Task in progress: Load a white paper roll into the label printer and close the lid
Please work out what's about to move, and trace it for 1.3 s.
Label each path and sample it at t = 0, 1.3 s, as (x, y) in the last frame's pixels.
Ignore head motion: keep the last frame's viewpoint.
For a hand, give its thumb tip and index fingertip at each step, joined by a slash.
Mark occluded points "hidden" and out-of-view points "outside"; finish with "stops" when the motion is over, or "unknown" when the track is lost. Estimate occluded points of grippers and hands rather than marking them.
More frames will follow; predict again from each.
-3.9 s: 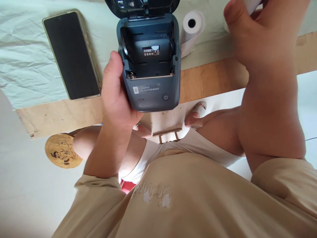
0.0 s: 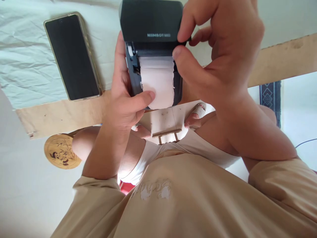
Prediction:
dark Niimbot label printer: (152, 58) (156, 67)
white paper roll: (158, 78) (158, 102)
left hand: (155, 95)/(132, 32) (139, 75)/(149, 60)
right hand: (184, 43)/(174, 54) (169, 84)/(162, 23)

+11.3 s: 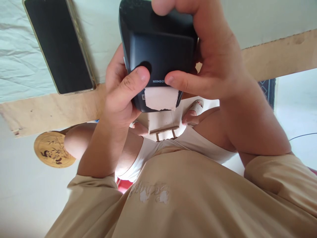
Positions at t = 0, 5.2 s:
left hand: (146, 60)/(152, 49) (100, 42)/outside

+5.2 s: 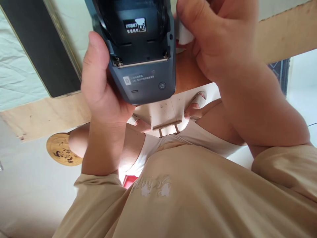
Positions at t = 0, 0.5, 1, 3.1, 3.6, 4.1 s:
dark Niimbot label printer: (139, 46) (136, 43) (139, 46) (142, 41) (135, 38) (142, 41)
white paper roll: hidden hidden (140, 1) (151, 64) (153, 77) (156, 89)
left hand: (73, 36)/outside (97, 24)/(125, 21) (100, 27)/(122, 20) (142, 76)/(124, 22) (138, 69)/(126, 28) (142, 83)/(120, 19)

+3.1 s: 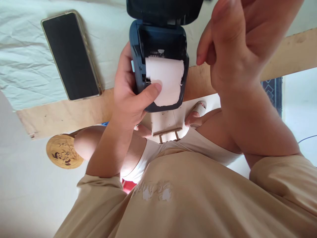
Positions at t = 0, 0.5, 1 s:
white paper roll: (165, 78) (166, 88) (167, 98)

